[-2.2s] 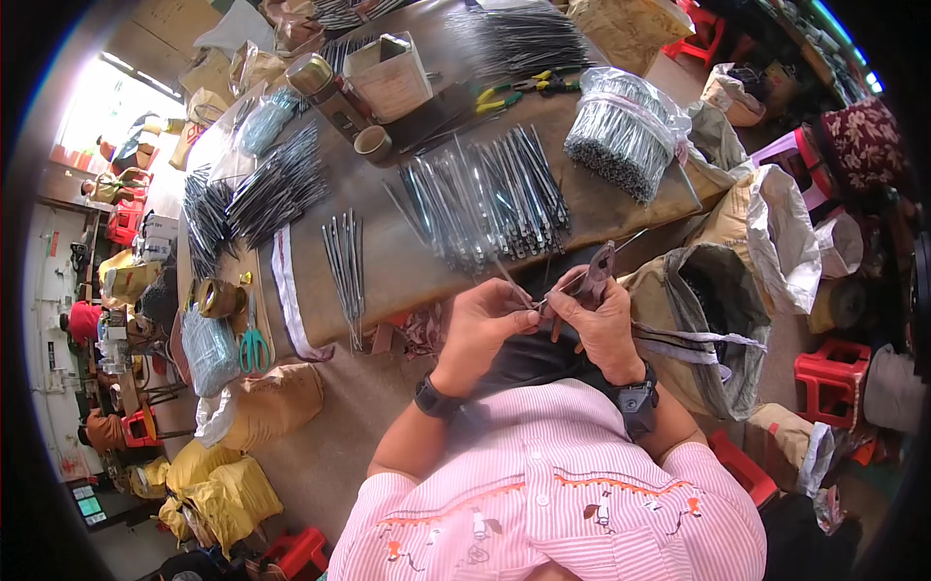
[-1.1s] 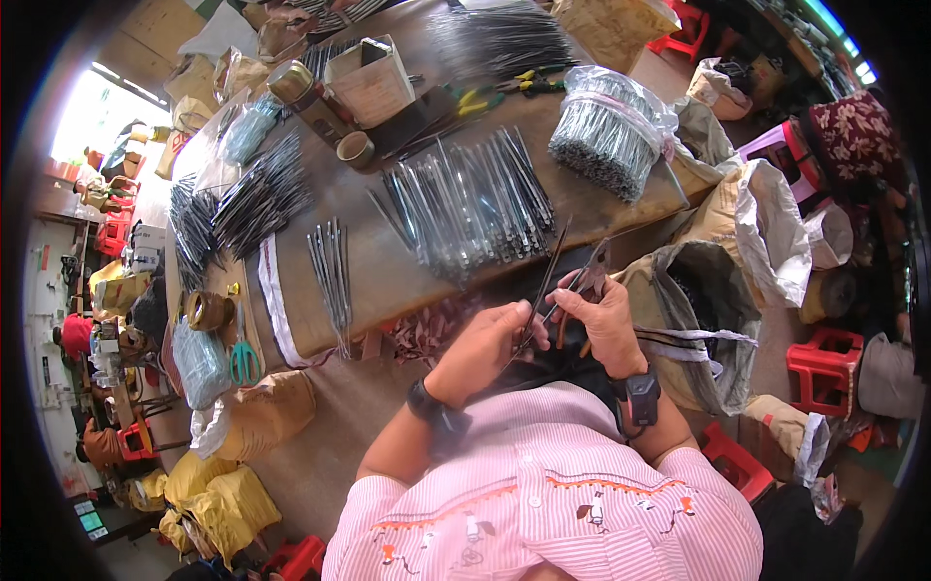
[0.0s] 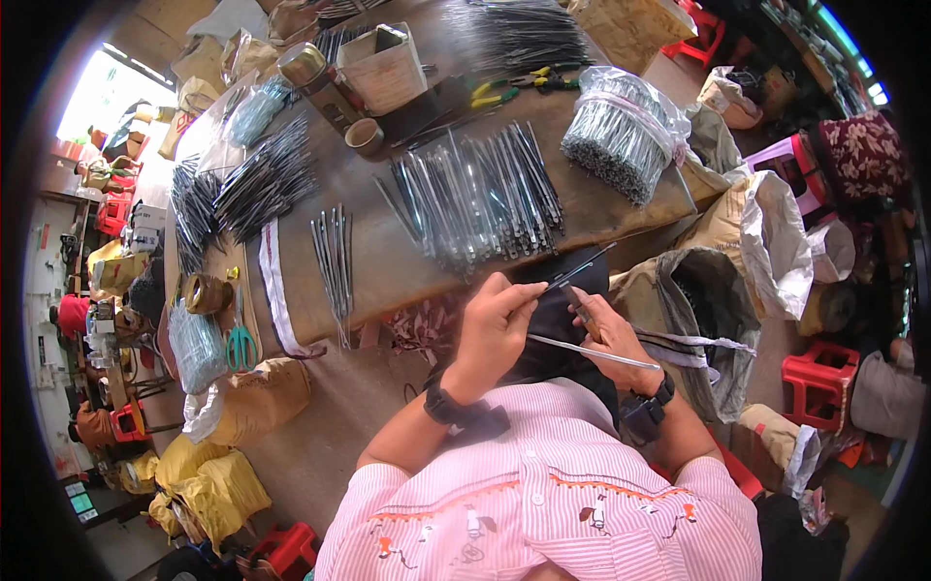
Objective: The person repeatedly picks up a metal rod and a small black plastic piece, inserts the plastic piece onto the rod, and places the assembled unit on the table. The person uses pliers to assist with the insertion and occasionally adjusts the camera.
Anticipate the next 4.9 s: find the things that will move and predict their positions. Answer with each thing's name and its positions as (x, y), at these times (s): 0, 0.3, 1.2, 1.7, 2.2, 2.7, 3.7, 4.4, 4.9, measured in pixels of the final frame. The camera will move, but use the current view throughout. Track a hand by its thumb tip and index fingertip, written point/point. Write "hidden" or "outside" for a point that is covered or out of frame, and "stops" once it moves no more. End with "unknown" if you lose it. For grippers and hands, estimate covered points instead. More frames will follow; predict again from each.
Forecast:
brown-handled pliers: (580, 311) (573, 303) (572, 270) (586, 276) (669, 246) (667, 199) (679, 190) (675, 213) (626, 260)
flat metal rib: (589, 352) (594, 340) (347, 248) hidden hidden hidden hidden hidden hidden
thin metal rod: (573, 272) (568, 270) (343, 250) hidden hidden hidden hidden hidden hidden
flat metal rib: hidden hidden hidden hidden (409, 221) (421, 235) (434, 254) (464, 242) (517, 273)
thin metal rod: hidden hidden hidden hidden hidden hidden hidden (663, 212) (587, 274)
left hand: (530, 304)/(542, 285) (536, 303)/(543, 289) (353, 271)/(341, 272) (399, 242)/(386, 232) (421, 259)/(418, 257) (424, 286)/(422, 280) (435, 310)/(430, 301) (454, 311)/(459, 299) (523, 322)/(522, 305)
right hand: (588, 338)/(572, 294) (591, 329)/(584, 313) (575, 308)/(553, 284) (586, 320)/(567, 296) (670, 257)/(651, 248) (641, 206)/(647, 201) (652, 194)/(661, 192) (668, 196)/(664, 196) (592, 269)/(596, 258)

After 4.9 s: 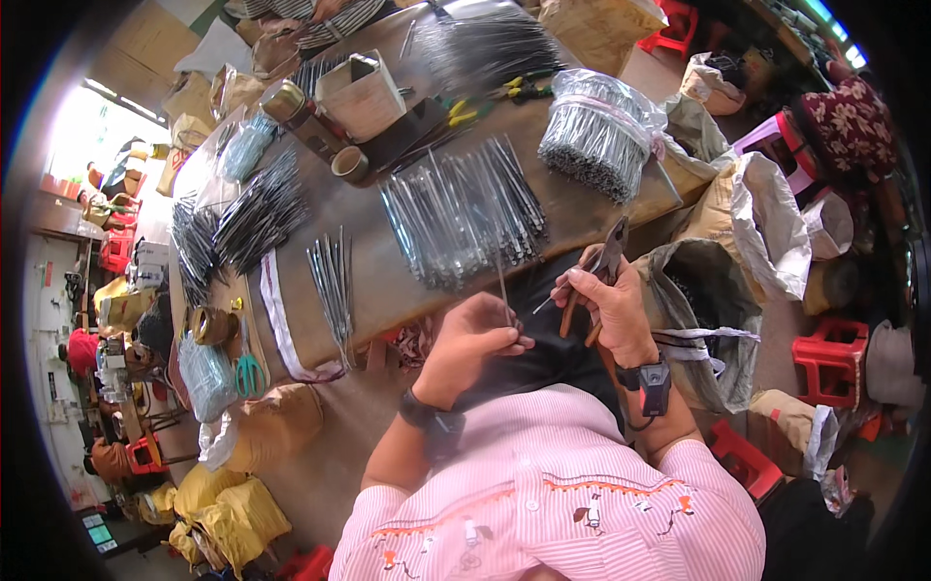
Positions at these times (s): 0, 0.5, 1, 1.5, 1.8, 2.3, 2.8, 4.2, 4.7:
brown-handled pliers: (608, 260) (577, 283) (589, 268) (584, 264) (581, 271) (574, 296) (551, 305) (558, 278) (664, 229)
flat metal rib: (502, 283) (493, 288) (516, 278) (505, 309) (548, 327) (574, 354) (578, 340) hidden hidden
thin metal rod: (570, 277) (569, 276) (552, 297) (556, 285) (537, 289) (548, 272) (543, 271) hidden hidden
left hand: (512, 330)/(510, 314) (519, 326)/(515, 315) (532, 350)/(536, 332) (519, 315)/(520, 317) (518, 320)/(516, 313) (506, 317)/(516, 297) (507, 317)/(516, 296) (401, 261)/(391, 263) (395, 292)/(397, 286)
right hand: (575, 272)/(579, 261) (536, 304)/(543, 290) (558, 290)/(558, 278) (548, 291)/(550, 280) (556, 282)/(544, 292) (569, 354)/(551, 318) (571, 330)/(563, 315) (564, 320)/(545, 300) (661, 237)/(647, 228)

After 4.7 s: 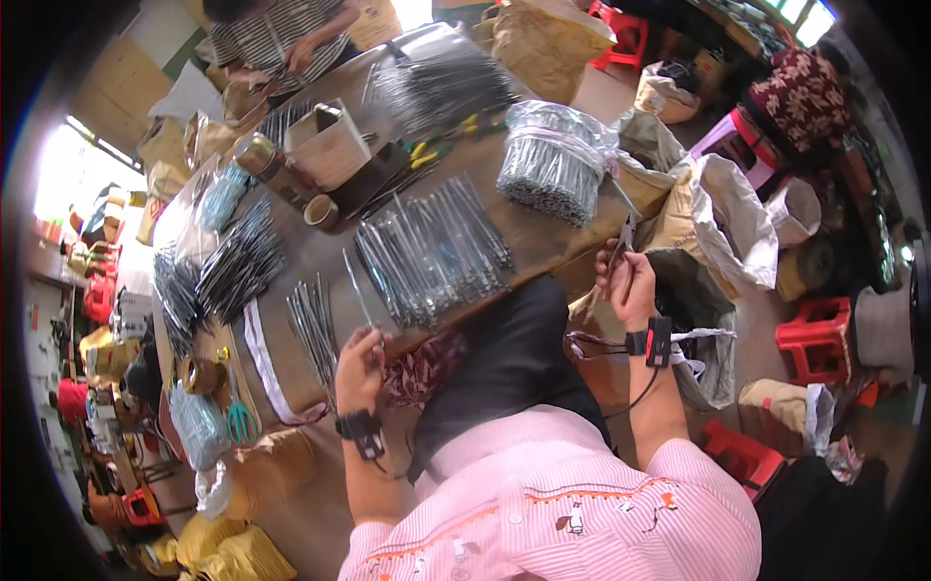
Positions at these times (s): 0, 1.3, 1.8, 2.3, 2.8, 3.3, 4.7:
brown-handled pliers: (624, 244) (607, 242) (553, 281) (546, 273) (540, 286) (530, 292) (523, 327)
flat metal rib: (358, 293) (420, 310) (459, 319) (442, 327) (477, 317) (481, 341) (531, 329)
thin metal rod: hidden (593, 223) (522, 302) (505, 305) (511, 320) (508, 319) (499, 310)
left hand: (374, 333)/(375, 327) (433, 356)/(430, 339) (488, 352)/(480, 340) (476, 357)/(470, 343) (497, 374)/(501, 355) (486, 345)/(488, 345) (478, 348)/(477, 329)
right hand: (622, 253)/(608, 246) (590, 240)/(587, 241) (520, 305)/(525, 295) (514, 295)/(516, 281) (515, 313)/(515, 300) (505, 323)/(503, 315) (540, 346)/(531, 334)

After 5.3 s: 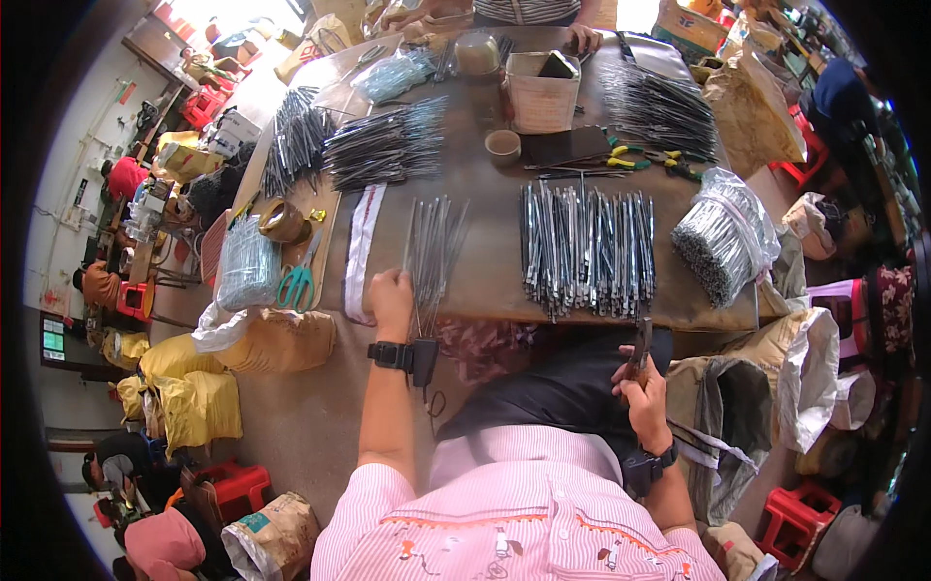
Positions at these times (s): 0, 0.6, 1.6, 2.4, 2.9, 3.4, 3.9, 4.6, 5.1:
brown-handled pliers: (640, 352) (636, 361) (741, 321) (735, 348) (692, 345) (677, 349) (686, 349) (674, 349) (656, 364)
flat metal rib: hidden hidden (533, 264) (549, 297) (609, 330) (603, 327) (620, 337) (614, 369) (640, 412)
thin metal rod: hidden hidden hidden (729, 330) (684, 325) (664, 343) (643, 361) (645, 348) (645, 341)
left hand: (404, 271)/(398, 270) (529, 270)/(522, 260) (523, 312)/(531, 297) (539, 341)/(548, 324) (609, 372)/(610, 358) (609, 370)/(607, 358) (605, 394)/(616, 381) (616, 367)/(612, 363) (601, 361)/(618, 348)
right hand: (627, 382)/(621, 352) (625, 394)/(617, 363) (716, 318)/(723, 316) (727, 343)/(723, 335) (657, 350)/(666, 332) (642, 354)/(654, 341) (658, 355)/(661, 342) (650, 353)/(642, 350) (631, 410)/(625, 372)

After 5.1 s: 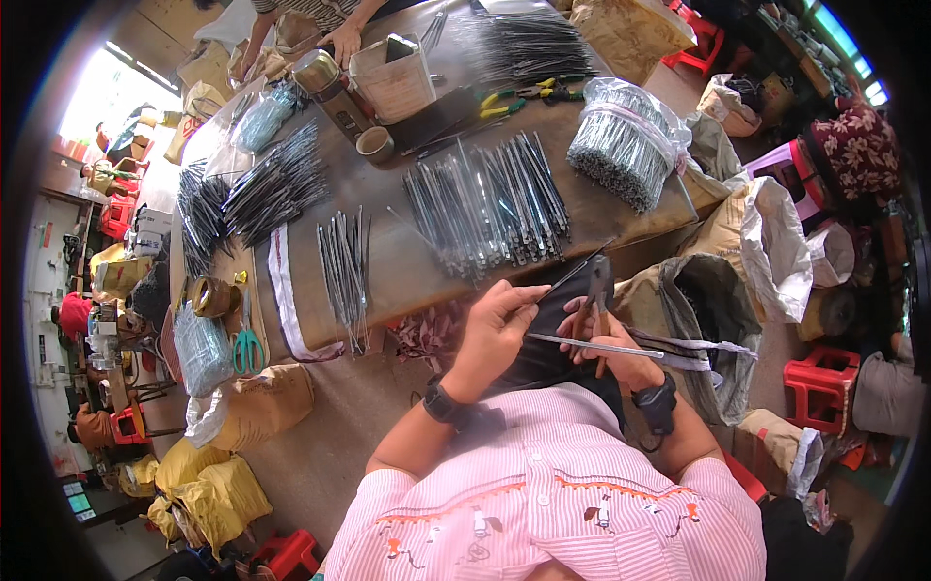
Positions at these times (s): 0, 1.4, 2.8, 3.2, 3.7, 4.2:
brown-handled pliers: (596, 292) (564, 286) (636, 258) (682, 219) (685, 208) (670, 190)
flat metal rib: hidden hidden (438, 264) (459, 259) (476, 260) (484, 269)
left hand: (532, 311)/(545, 291) (332, 293)/(330, 292) (449, 300)/(447, 275) (478, 315)/(475, 297) (487, 316)/(486, 298) (493, 322)/(492, 306)
right hand: (587, 347)/(569, 311) (568, 322)/(549, 289) (632, 283)/(620, 275) (658, 220)/(659, 217) (657, 209)/(661, 209) (671, 182)/(669, 186)

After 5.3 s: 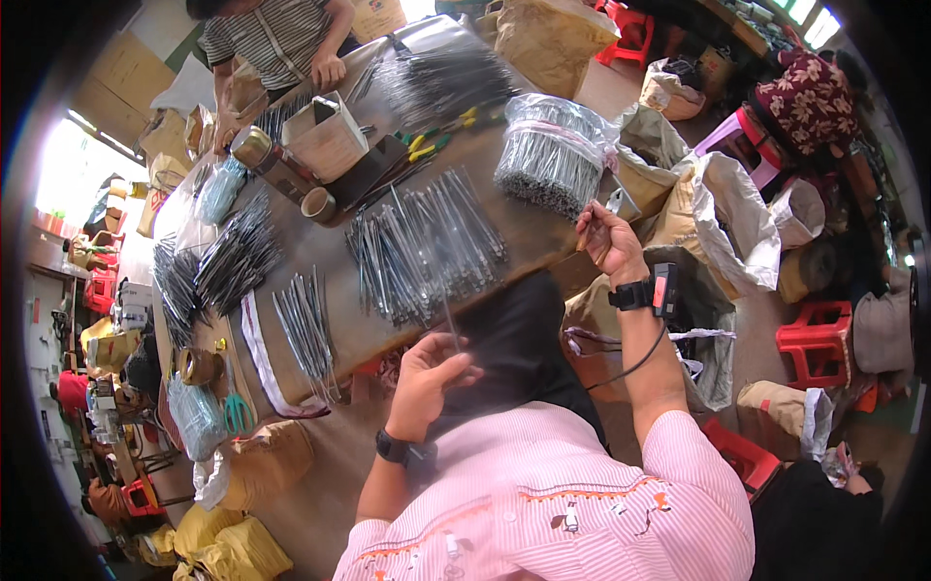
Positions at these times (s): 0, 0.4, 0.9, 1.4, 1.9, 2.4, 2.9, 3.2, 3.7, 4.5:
brown-handled pliers: (608, 212) (614, 234) (613, 204) (563, 247) (552, 273) (555, 279) (553, 271) (527, 280) (512, 291) (520, 326)
flat metal rib: (449, 315) (442, 315) (446, 319) (463, 311) (442, 324) (435, 325) (427, 333) (460, 318) (481, 349) (534, 365)
thin metal rod: hidden (599, 231) (601, 211) (537, 261) (508, 300) (509, 309) (502, 306) (495, 318) (495, 317) (505, 300)
left hand: (464, 356)/(462, 341) (460, 361)/(457, 349) (461, 364)/(460, 352) (474, 356)/(475, 340) (470, 354)/(465, 343) (470, 354)/(464, 343) (459, 361)/(457, 347) (481, 376)/(486, 353) (463, 338)/(470, 346) (473, 344)/(480, 326)
right hand: (597, 201)/(593, 205) (602, 226)/(598, 231) (606, 187)/(602, 189) (548, 249)/(545, 251) (512, 289)/(517, 284) (511, 298)/(516, 293) (507, 294)/(513, 276) (496, 314)/(495, 296) (483, 322)/(487, 312) (539, 373)/(511, 333)

